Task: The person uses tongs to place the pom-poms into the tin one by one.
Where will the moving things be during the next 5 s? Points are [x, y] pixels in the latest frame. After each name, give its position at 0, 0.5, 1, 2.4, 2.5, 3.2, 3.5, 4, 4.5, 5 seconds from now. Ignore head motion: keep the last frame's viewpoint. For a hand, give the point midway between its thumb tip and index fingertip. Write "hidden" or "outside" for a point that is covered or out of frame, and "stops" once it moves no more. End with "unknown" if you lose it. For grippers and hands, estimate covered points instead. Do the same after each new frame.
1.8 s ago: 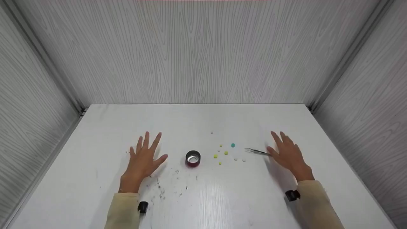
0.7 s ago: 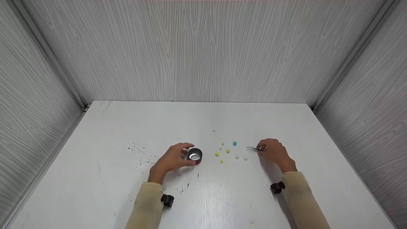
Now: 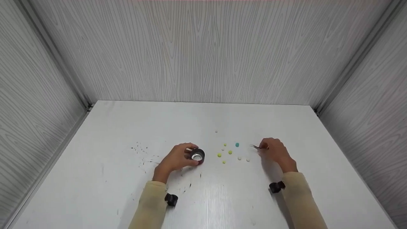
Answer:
metal tweezers: [260, 148] [253, 147] [253, 152] [251, 154] [251, 154] [250, 153] [246, 151] [239, 149] [225, 149] [214, 150]
white pom-pom: [239, 158] [239, 158] [239, 158] [239, 158] [239, 158] [238, 158] [235, 155] [227, 151] [213, 152] [202, 152]
right hand: [257, 146] [251, 145] [250, 149] [249, 151] [249, 152] [248, 151] [245, 149] [235, 146] [222, 146] [212, 147]

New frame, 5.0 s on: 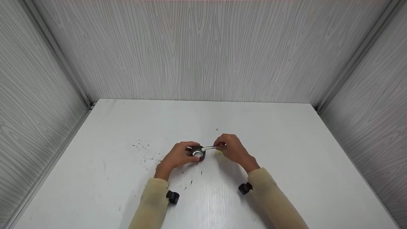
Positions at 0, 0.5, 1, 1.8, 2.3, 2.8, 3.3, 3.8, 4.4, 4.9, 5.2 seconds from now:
metal tweezers: [215, 147] [213, 148] [210, 149] [224, 140] [231, 139] [233, 147] [232, 148] [232, 149] [231, 149] [228, 144] [225, 142]
yellow pom-pom: [220, 153] [220, 153] [220, 153] [220, 153] [220, 153] [220, 153] [220, 153] [220, 153] [220, 153] [216, 147] [213, 144]

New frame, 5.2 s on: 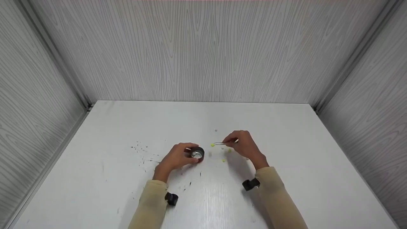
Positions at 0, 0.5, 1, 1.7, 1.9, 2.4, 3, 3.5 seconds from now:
metal tweezers: [225, 143] [219, 144] [215, 147] [212, 149] [213, 147] [226, 140] [237, 138] [245, 139]
yellow pom-pom: [212, 145] [207, 146] [202, 148] [196, 157] stops
right hand: [222, 140] [216, 142] [212, 144] [210, 146] [212, 144] [223, 138] [234, 135] [242, 137]

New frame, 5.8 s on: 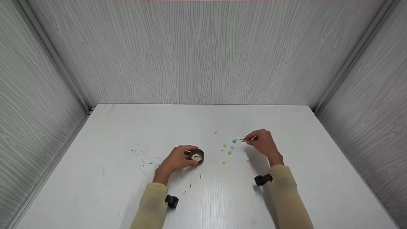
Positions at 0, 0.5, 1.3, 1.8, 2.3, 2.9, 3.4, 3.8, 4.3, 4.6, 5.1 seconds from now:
metal tweezers: hidden [242, 139] [237, 140] [234, 141] [223, 146] [211, 150] [208, 150] [214, 147] [230, 145] [237, 146] [243, 146]
turquoise pom-pom: hidden [230, 140] [224, 142] [222, 143] [211, 149] [198, 154] stops

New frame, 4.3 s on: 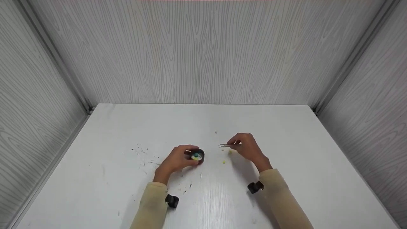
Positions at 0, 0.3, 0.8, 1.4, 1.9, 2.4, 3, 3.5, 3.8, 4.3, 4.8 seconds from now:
metal tweezers: [230, 145] [237, 146] [243, 146] [242, 147] stops
right hand: [226, 142] [234, 143] [240, 143] [240, 144] stops

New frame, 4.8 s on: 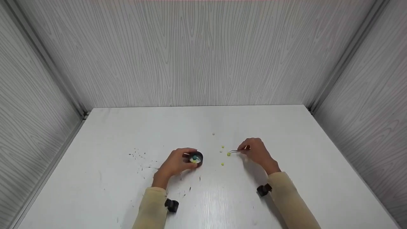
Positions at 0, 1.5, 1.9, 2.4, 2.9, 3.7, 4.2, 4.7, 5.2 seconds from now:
metal tweezers: [240, 150] [232, 148] [223, 148] [213, 150] [210, 153] [204, 153] [205, 152] [218, 149] [231, 146]
yellow pom-pom: [229, 154] [220, 152] [211, 153] [202, 155] [198, 157] [194, 158] stops
right hand: [236, 147] [229, 146] [221, 145] [211, 147] [207, 149] [202, 149] [204, 148] [215, 146] [229, 143]

